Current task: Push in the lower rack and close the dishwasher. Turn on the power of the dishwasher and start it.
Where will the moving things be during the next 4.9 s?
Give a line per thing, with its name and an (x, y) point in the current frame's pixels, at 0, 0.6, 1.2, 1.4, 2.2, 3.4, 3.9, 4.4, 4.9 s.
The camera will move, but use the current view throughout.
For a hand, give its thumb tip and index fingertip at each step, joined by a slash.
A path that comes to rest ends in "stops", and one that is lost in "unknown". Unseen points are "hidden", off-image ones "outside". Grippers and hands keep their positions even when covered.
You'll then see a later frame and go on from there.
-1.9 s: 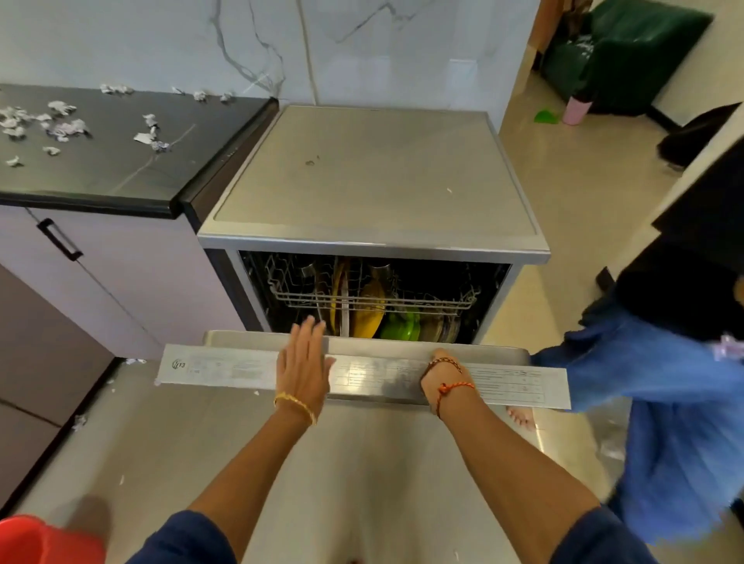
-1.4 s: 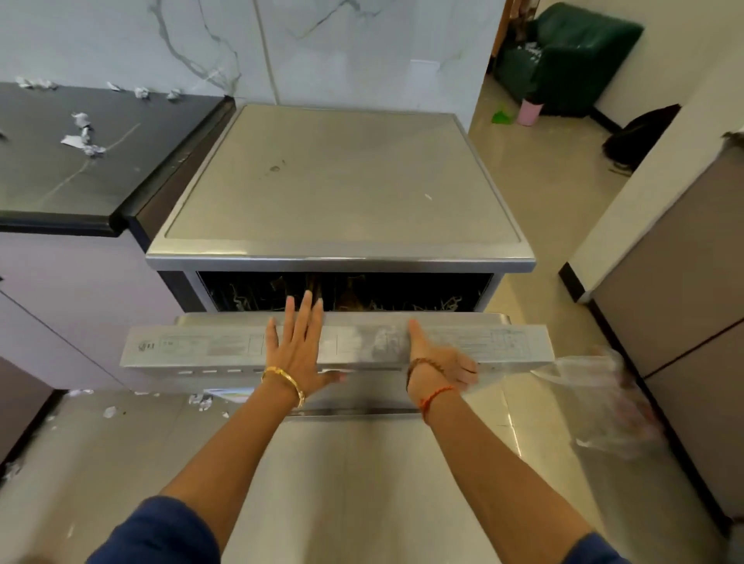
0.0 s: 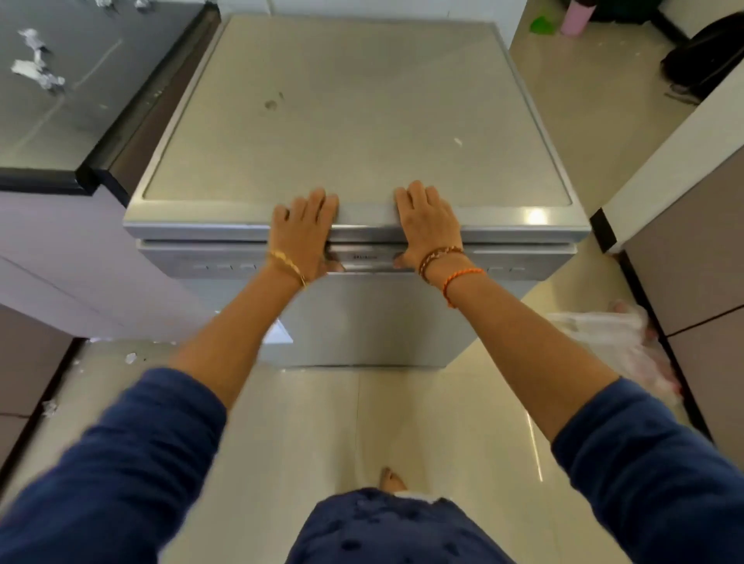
steel dishwasher door: (358, 300) (357, 301) (357, 321) (360, 304) (359, 301) (358, 309) stops
left hand: (350, 257)/(329, 190) (337, 260)/(326, 176) (332, 287)/(319, 210) (329, 277)/(319, 201) (330, 271)/(321, 207) (320, 223)/(302, 214) (161, 62)/(152, 23) (160, 66)/(155, 44) (161, 67)/(166, 33)
right hand: (397, 259)/(400, 191) (392, 255)/(397, 179) (391, 267)/(393, 196) (396, 250)/(398, 176) (401, 265)/(402, 209) (349, 171)/(355, 169) outside outside outside

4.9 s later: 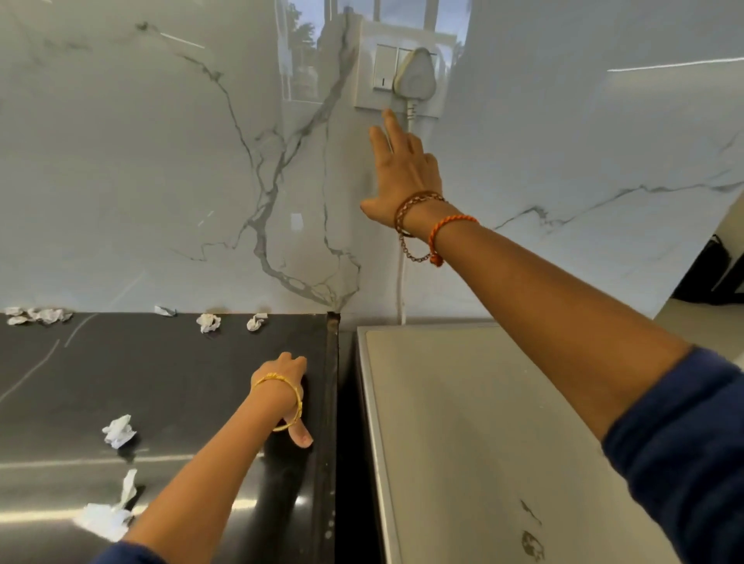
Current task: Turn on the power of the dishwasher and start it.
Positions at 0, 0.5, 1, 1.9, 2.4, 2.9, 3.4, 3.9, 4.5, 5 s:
white power switch: (384, 67) (380, 69) (382, 70) (542, 84) hidden hidden hidden hidden hidden hidden
left hand: (306, 441)/(300, 374) (303, 421)/(304, 354) (298, 418)/(306, 352) outside outside outside outside outside outside outside
right hand: (367, 199)/(372, 122) (359, 174)/(369, 121) (369, 168)/(372, 112) outside outside outside outside outside outside outside

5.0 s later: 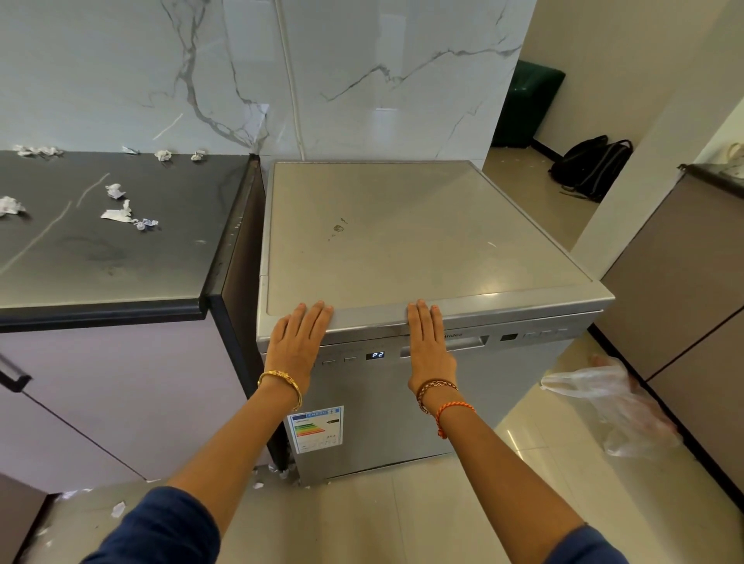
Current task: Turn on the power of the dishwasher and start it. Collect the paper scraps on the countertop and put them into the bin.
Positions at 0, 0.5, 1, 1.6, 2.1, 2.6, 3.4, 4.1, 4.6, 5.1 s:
bunch of crumpled paper scraps: (127, 216) (127, 216) (127, 216) (127, 216) (127, 216) (119, 221) (43, 193) (34, 225) (6, 232) outside
small crumpled paper scrap: (115, 191) (115, 191) (115, 191) (115, 191) (115, 191) (115, 191) (115, 191) (112, 208) outside hidden
left hand: (296, 391)/(319, 316) (296, 388)/(320, 315) (306, 380)/(321, 316) (282, 293)/(272, 319) (72, 262)/(71, 260) (38, 215)/(44, 220) (34, 195)/(63, 188) (32, 205)/(30, 191) outside outside
right hand: (429, 354)/(415, 298) (428, 353)/(415, 303) (425, 354)/(416, 301) (384, 296)/(364, 297) (159, 256)/(161, 230) (92, 216)/(110, 208) (7, 174)/(18, 188) (119, 210)/(109, 205) outside outside

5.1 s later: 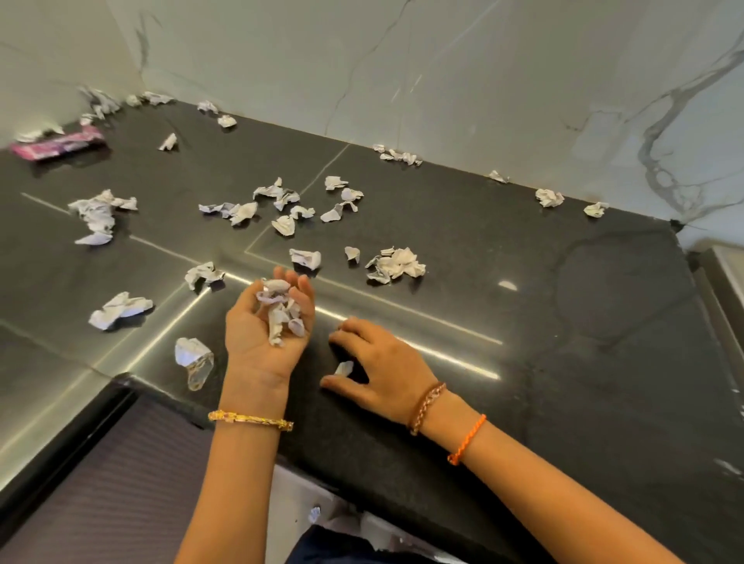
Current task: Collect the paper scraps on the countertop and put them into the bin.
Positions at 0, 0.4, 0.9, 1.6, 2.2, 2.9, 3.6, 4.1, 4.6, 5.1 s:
bunch of crumpled paper scraps: (279, 310) (334, 322) (346, 296) (330, 290) (310, 292) (305, 296) (391, 281) (479, 263) (492, 233) (483, 230)
small flat white paper scrap: (344, 369) (408, 332) hidden hidden hidden hidden hidden hidden hidden hidden
clump of crumpled paper: (395, 265) (395, 265) (395, 265) (345, 252) (309, 283) hidden hidden hidden hidden hidden
folded white paper scrap: (306, 258) (306, 258) (306, 258) (306, 258) (306, 258) (356, 301) (399, 269) hidden hidden hidden
small curled paper scrap: (595, 209) (595, 209) (595, 209) (595, 209) (595, 209) (595, 209) (595, 209) (595, 209) (595, 209) (540, 201)
crumpled paper ball: (549, 198) (549, 198) (549, 198) (549, 198) (549, 198) (549, 198) (549, 198) (549, 198) (549, 198) (535, 192)
left hand: (274, 273)/(285, 267) (331, 283)/(335, 288) (335, 257)/(348, 256) (323, 255)/(343, 246) (288, 261)/(304, 248) (289, 265)/(297, 253) (387, 255)/(398, 243) (476, 237)/(492, 233) (485, 207)/(501, 198) (473, 204)/(495, 187)
right hand: (319, 376)/(328, 338) (376, 311)/(393, 338) (381, 223)/(380, 221) (316, 238)/(316, 241) (310, 257)/(303, 248) (343, 313)/(352, 304) (390, 261)/(397, 265) (491, 246)/(496, 229) (572, 219)/(589, 200) (535, 188)/(527, 181)

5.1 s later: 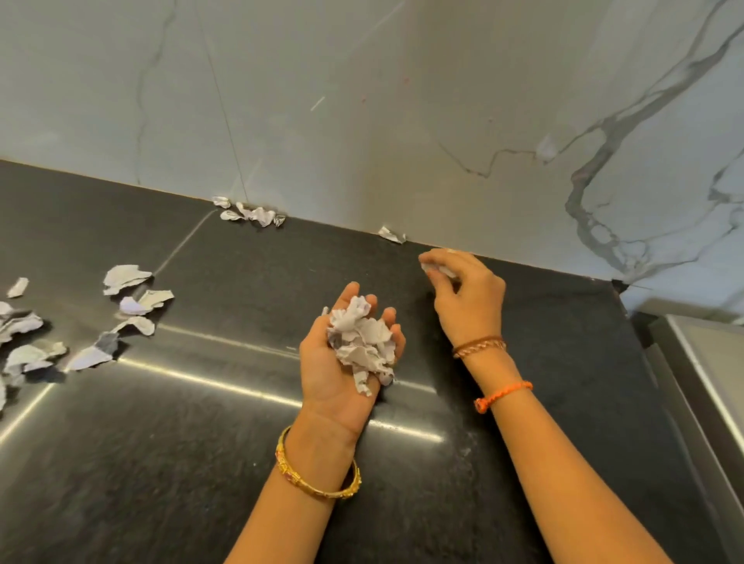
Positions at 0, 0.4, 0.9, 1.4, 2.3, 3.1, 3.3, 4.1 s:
bunch of crumpled paper scraps: (362, 342) (327, 331) (292, 330) (254, 328) (244, 497) outside outside hidden
crumpled paper ball: (435, 269) (329, 319) hidden hidden hidden hidden hidden hidden
tiny twisted paper scrap: (392, 235) (392, 235) (392, 235) (392, 235) (354, 465) hidden hidden hidden
left hand: (342, 303)/(363, 286) (304, 282)/(347, 277) (258, 263)/(275, 275) (213, 274)/(227, 282) (204, 421)/(220, 425) outside outside unknown
right hand: (435, 263)/(423, 253) (336, 346)/(324, 299) (362, 269)/(379, 235) (315, 283)/(323, 283) (331, 536)/(329, 550) outside outside outside

